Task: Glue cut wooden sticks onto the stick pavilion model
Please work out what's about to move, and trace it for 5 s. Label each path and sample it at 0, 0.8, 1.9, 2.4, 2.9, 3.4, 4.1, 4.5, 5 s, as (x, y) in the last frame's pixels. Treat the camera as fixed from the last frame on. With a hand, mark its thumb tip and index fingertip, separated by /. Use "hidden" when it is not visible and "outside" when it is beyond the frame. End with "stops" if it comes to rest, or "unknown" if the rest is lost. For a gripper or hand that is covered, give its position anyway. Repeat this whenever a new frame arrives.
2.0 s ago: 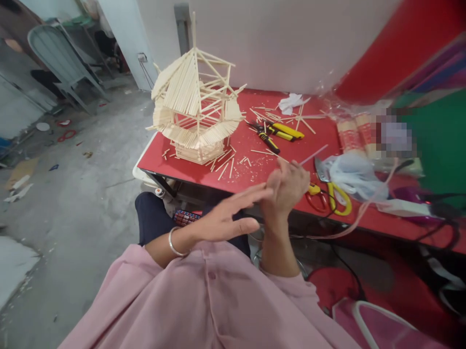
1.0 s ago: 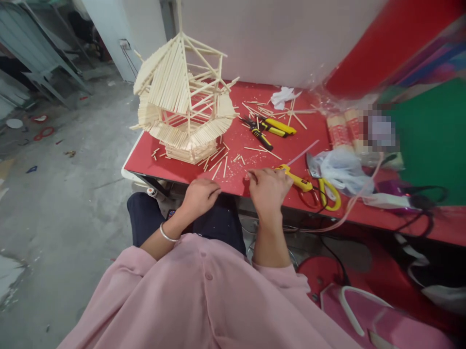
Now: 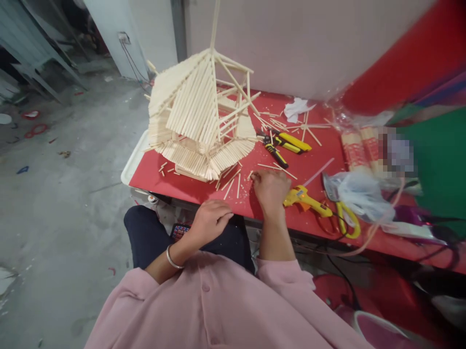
yellow hot glue gun: (300, 198) (300, 198) (296, 193) (336, 165) (273, 153) (270, 153) (269, 145) (269, 145) (284, 128)
short cut wooden stick: (251, 175) (238, 200) (242, 221) (240, 183) (218, 171) (216, 172) (216, 155) (216, 154) (218, 145)
left hand: (233, 214)/(235, 218) (248, 205)/(238, 213) (252, 229)/(241, 224) (249, 189)/(242, 190) (227, 174)/(225, 177) (224, 176)/(225, 179) (224, 163)/(224, 168) (224, 157)/(224, 164) (221, 145)/(217, 157)
right hand: (257, 175)/(256, 176) (252, 202)/(238, 194) (307, 204)/(305, 197) (311, 189)/(322, 180) (266, 176)/(275, 174) (262, 177)/(270, 173) (258, 165)/(267, 163) (260, 165)/(269, 163) (259, 158)/(280, 150)

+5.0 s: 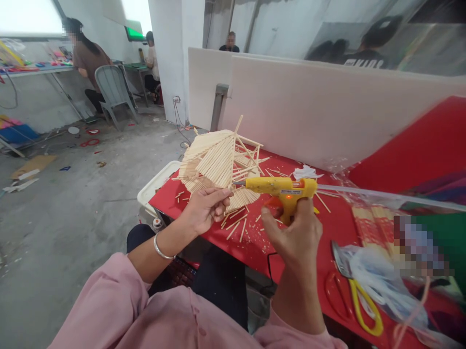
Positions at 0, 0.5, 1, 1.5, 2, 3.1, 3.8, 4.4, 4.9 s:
right hand: (263, 207)/(282, 204) (268, 197)/(284, 202) (272, 197)/(283, 202) stops

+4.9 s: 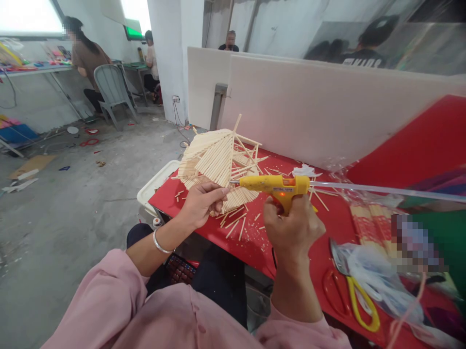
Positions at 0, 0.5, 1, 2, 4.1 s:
yellow hot glue gun: (280, 186) (281, 187) (280, 187) (281, 187) (287, 244)
short cut wooden stick: (229, 187) (228, 187) (228, 187) (228, 187) (184, 194)
left hand: (232, 189)/(222, 194) (232, 189)/(222, 194) (229, 190)/(223, 194) (229, 190)/(224, 192) (188, 196)/(189, 197)
right hand: (272, 198)/(281, 203) (273, 199)/(282, 205) (272, 199)/(280, 205) (272, 200)/(280, 204) (299, 247)/(299, 242)

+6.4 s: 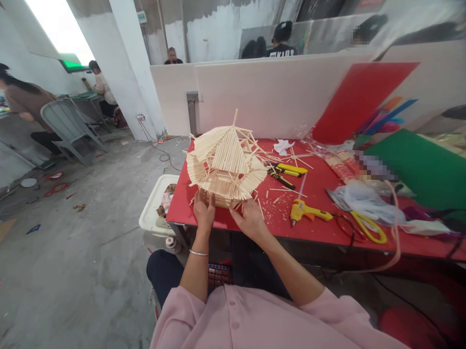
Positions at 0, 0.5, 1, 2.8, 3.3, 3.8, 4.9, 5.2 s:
right hand: (231, 207)/(231, 198) (231, 208)/(231, 197) (230, 208)/(231, 197) (235, 210)/(237, 198) (231, 211)/(236, 196) (241, 204)/(244, 190) (274, 209)/(270, 201) (276, 213)/(270, 210)

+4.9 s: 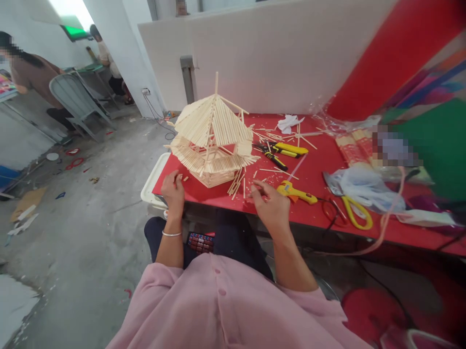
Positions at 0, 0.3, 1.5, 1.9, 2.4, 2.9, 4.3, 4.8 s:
thin wooden stick: hidden hidden hidden hidden hidden (232, 185) (228, 152) (229, 152)
left hand: (178, 176)/(180, 172) (208, 184)/(209, 187) (229, 201)/(226, 197) (232, 195)/(226, 195) (230, 193)/(227, 193) (230, 192)/(226, 192) (215, 149)/(217, 151) (214, 145)/(214, 146)
right hand: (253, 188)/(253, 181) (256, 192)/(253, 189) (241, 187)/(239, 187) (235, 184)/(236, 184) (232, 183)/(236, 184) (231, 175)/(236, 170) (239, 156)/(234, 156) (232, 158)/(228, 157)

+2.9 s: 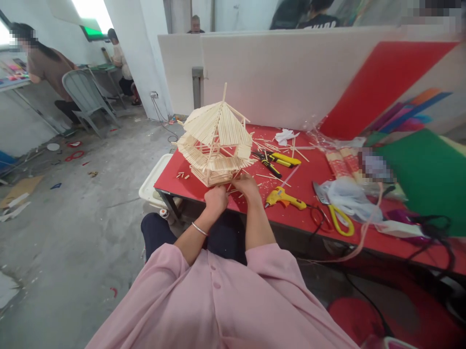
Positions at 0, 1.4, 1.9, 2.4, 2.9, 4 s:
yellow hot glue gun: (280, 197) (280, 197) (280, 197) (280, 197) (281, 198) (250, 100)
thin wooden stick: (229, 187) (230, 152) (231, 152) (233, 154) (229, 151) (221, 141)
left hand: (228, 193)/(224, 193) (218, 149)/(220, 150) (217, 146)/(218, 145) (218, 143)/(218, 145) (220, 141)/(219, 140) (224, 148)/(222, 147)
right hand: (230, 177)/(235, 173) (239, 155)/(235, 155) (233, 156)/(230, 156) (246, 160)/(242, 158) (289, 204)/(288, 202) (253, 117)/(269, 95)

